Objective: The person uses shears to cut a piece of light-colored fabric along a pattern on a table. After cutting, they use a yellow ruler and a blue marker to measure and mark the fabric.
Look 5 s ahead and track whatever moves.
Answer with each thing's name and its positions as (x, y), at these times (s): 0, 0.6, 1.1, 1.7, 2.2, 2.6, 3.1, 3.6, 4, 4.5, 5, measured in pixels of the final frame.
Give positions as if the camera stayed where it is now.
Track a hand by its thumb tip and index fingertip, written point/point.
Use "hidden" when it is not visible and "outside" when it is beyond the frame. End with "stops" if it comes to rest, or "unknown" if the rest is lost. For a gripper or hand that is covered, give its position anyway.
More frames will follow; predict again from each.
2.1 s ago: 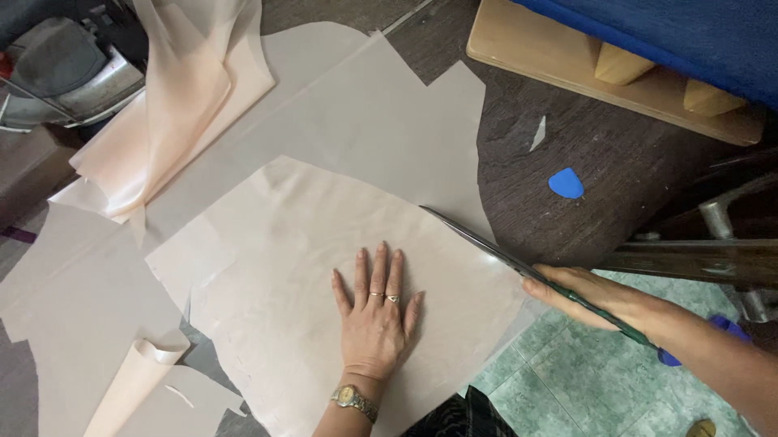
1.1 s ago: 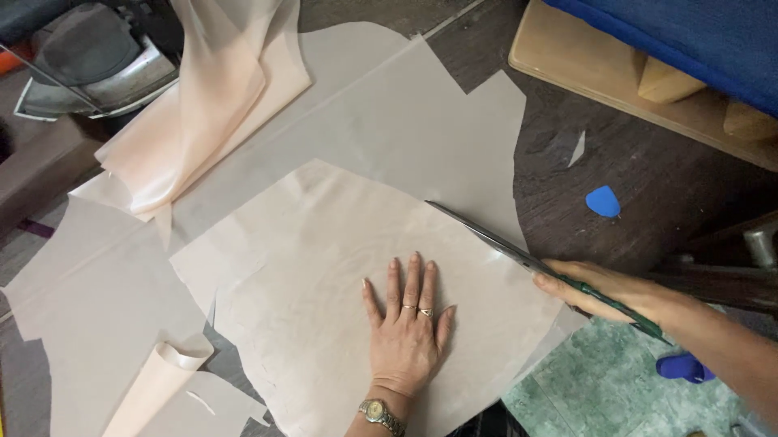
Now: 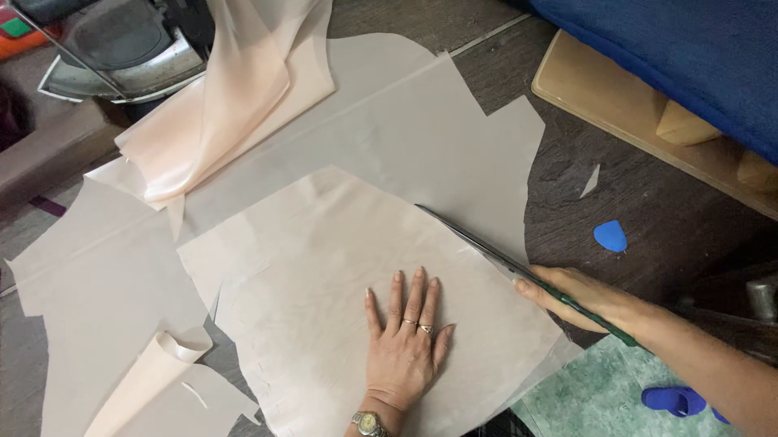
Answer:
green-handled shears: (523, 272) (512, 256) (501, 251) (483, 237) (465, 228) (450, 221) (440, 217) (441, 212) (446, 163) (424, 92) (430, 77)
left hand: (454, 328)/(436, 280) (360, 241)/(328, 198) (363, 234)/(328, 193) (363, 232)/(331, 192) (363, 232)/(332, 192) (362, 232)/(331, 192) (362, 232)/(330, 193) (363, 233)/(330, 191) (377, 233)/(345, 204) (368, 225)/(329, 199) (366, 220)/(331, 194)
right hand: (518, 285)/(530, 302) (503, 261)/(501, 278) (500, 262)/(513, 284) (475, 242)/(504, 266) (454, 229)/(484, 255) (435, 222)/(466, 248) (427, 219)/(457, 245) (434, 215)/(458, 242) (439, 170)/(488, 184) (438, 105)/(470, 99) (452, 67)/(433, 77)

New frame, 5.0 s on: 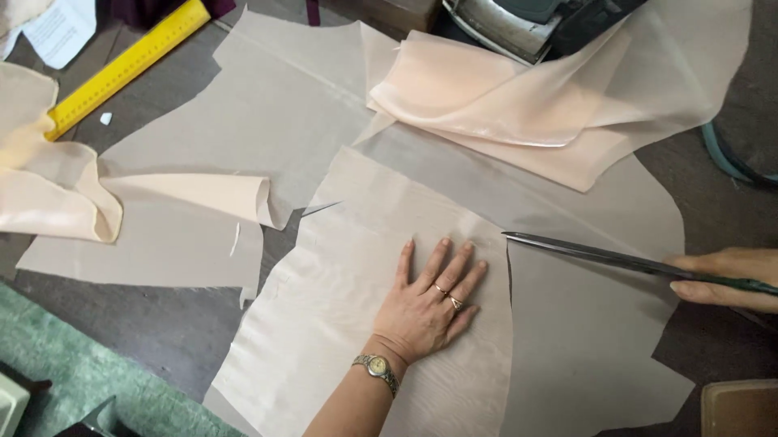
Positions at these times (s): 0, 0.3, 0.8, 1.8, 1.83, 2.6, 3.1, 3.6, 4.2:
green-handled shears: (650, 267) (635, 263) (623, 243) (625, 232) (625, 232) (612, 238) (589, 243) (580, 248) (559, 254)
right hand: (681, 291)/(651, 267) (654, 281)/(634, 279) (633, 267)/(631, 264) (636, 256)/(665, 246) (637, 256)/(661, 249) (611, 262)/(642, 251) (582, 267)/(619, 262) (577, 272)/(606, 273) (555, 277)/(587, 277)

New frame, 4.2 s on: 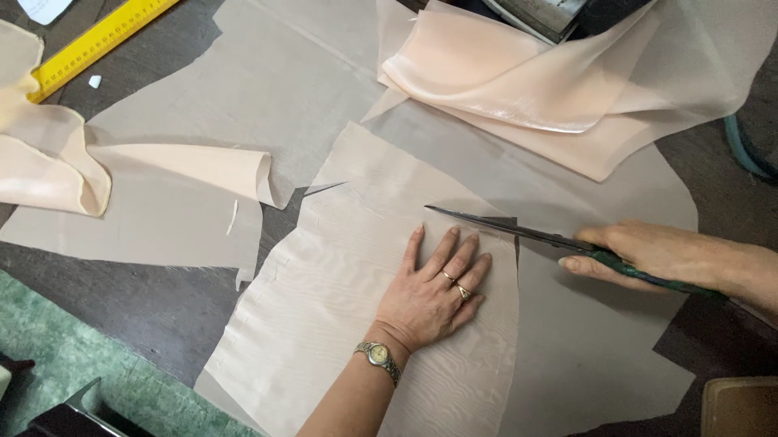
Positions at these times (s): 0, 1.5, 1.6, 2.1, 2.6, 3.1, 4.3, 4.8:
green-handled shears: (571, 244) (515, 244) (513, 246) (503, 247) (495, 249) (476, 244) (603, 362) (761, 359)
large sheer fabric sheet: (411, 131) (411, 131) (411, 131) (411, 131) (411, 131) (411, 131) (411, 131) (450, 152)
left hand: (483, 298)/(489, 258) (390, 239)/(344, 186) (390, 239)/(342, 185) (390, 237)/(337, 186) (390, 238)/(338, 186) (390, 238)/(337, 186) (273, 201)/(245, 156) (253, 25)/outside
right hand: (567, 268)/(599, 269) (508, 264)/(542, 271) (507, 265)/(535, 270) (492, 267)/(529, 279) (481, 266)/(520, 277) (462, 262)/(504, 273) (586, 384)/(621, 371) (771, 359)/outside

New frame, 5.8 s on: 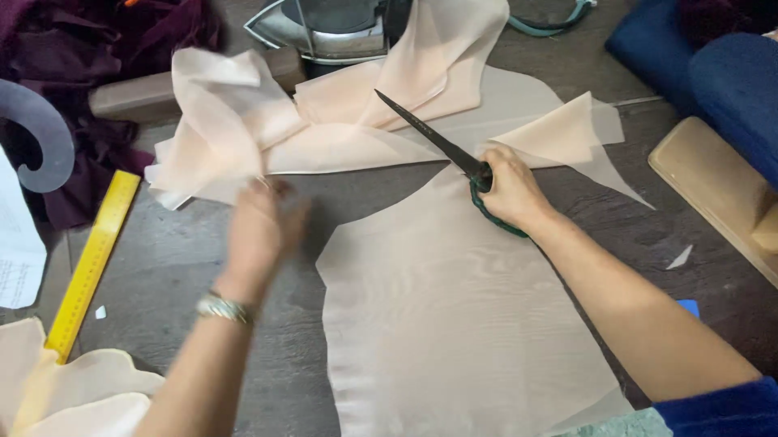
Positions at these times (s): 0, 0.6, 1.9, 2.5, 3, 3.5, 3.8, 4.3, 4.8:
green-handled shears: (468, 164) (448, 161) (691, 293) (678, 308) (654, 306) (649, 313) (646, 308) (635, 327) (634, 329)
peach fabric pattern piece: (456, 316) (452, 308) (397, 315) stops
left hand: (305, 208)/(290, 189) (318, 260)/(306, 262) (545, 400)/(538, 415) (565, 427)/(569, 394) (568, 424)/(566, 387) stops
right hand: (478, 189)/(477, 159) (464, 194)/(464, 170) (728, 303)/(682, 283) (709, 319)/(667, 298) (677, 322)/(648, 308) (666, 334)/(672, 315) (660, 329)/(670, 307) (649, 348)/(659, 333) (645, 351)/(658, 332)

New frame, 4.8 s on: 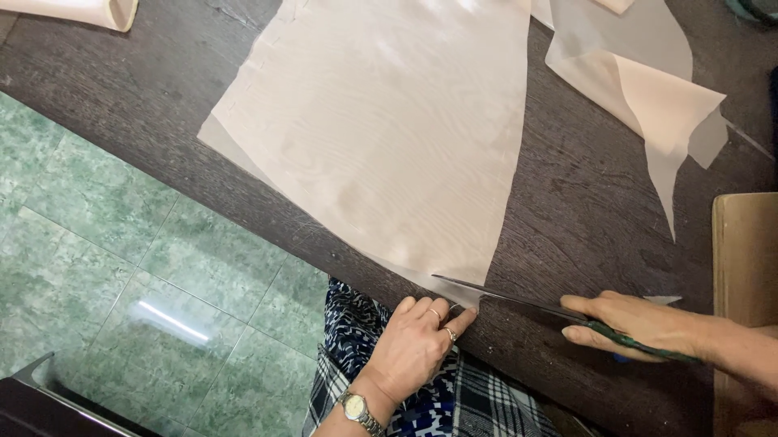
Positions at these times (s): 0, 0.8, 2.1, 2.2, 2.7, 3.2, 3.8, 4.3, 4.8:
green-handled shears: (569, 316) (538, 310) (493, 301) (489, 299) (470, 295) (471, 294) (586, 188) (582, 216) (434, 301)
thin tapered fabric scrap: (462, 297) (456, 295) (453, 294) (452, 294) (444, 293) (440, 291) (459, 304) (538, 283) (627, 259)
left hand: (450, 332)/(475, 308) (451, 332)/(475, 309) (454, 331)/(474, 310) (454, 332)/(474, 309) (451, 327)/(466, 314) (449, 327)/(463, 310) (436, 307)/(444, 303) (543, 300)/(534, 298) (262, 212)/(264, 209)
right hand: (563, 336)/(587, 333) (538, 330)/(554, 336) (489, 318)/(489, 327) (487, 318)/(499, 331) (465, 311)/(465, 322) (469, 314)/(474, 323) (603, 220)/(578, 234) (612, 263)/(585, 245) (437, 316)/(448, 340)

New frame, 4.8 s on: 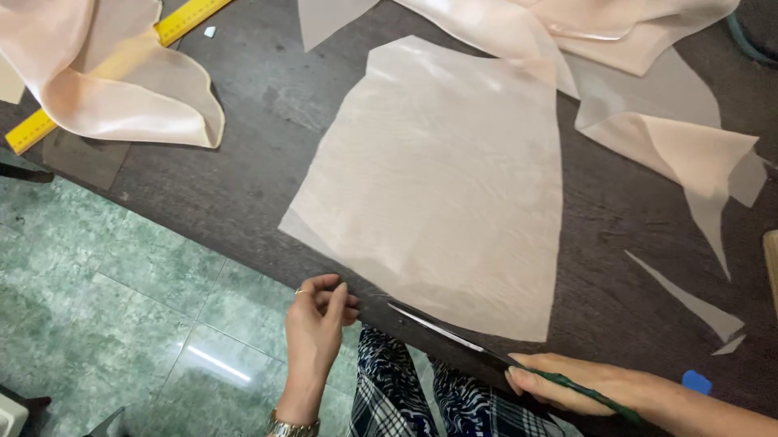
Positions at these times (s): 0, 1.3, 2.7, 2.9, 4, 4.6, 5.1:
green-handled shears: (508, 362) (493, 365) (484, 353) (472, 346) (458, 339) (455, 337) (448, 333)
left hand: (341, 286)/(340, 282) (351, 274)/(354, 283) stops
right hand: (515, 378)/(526, 399) (492, 375)/(497, 401) (480, 360)/(517, 393) (468, 354)/(500, 383) (452, 347)/(472, 370) (450, 346)/(469, 367) (441, 344)/(468, 361)

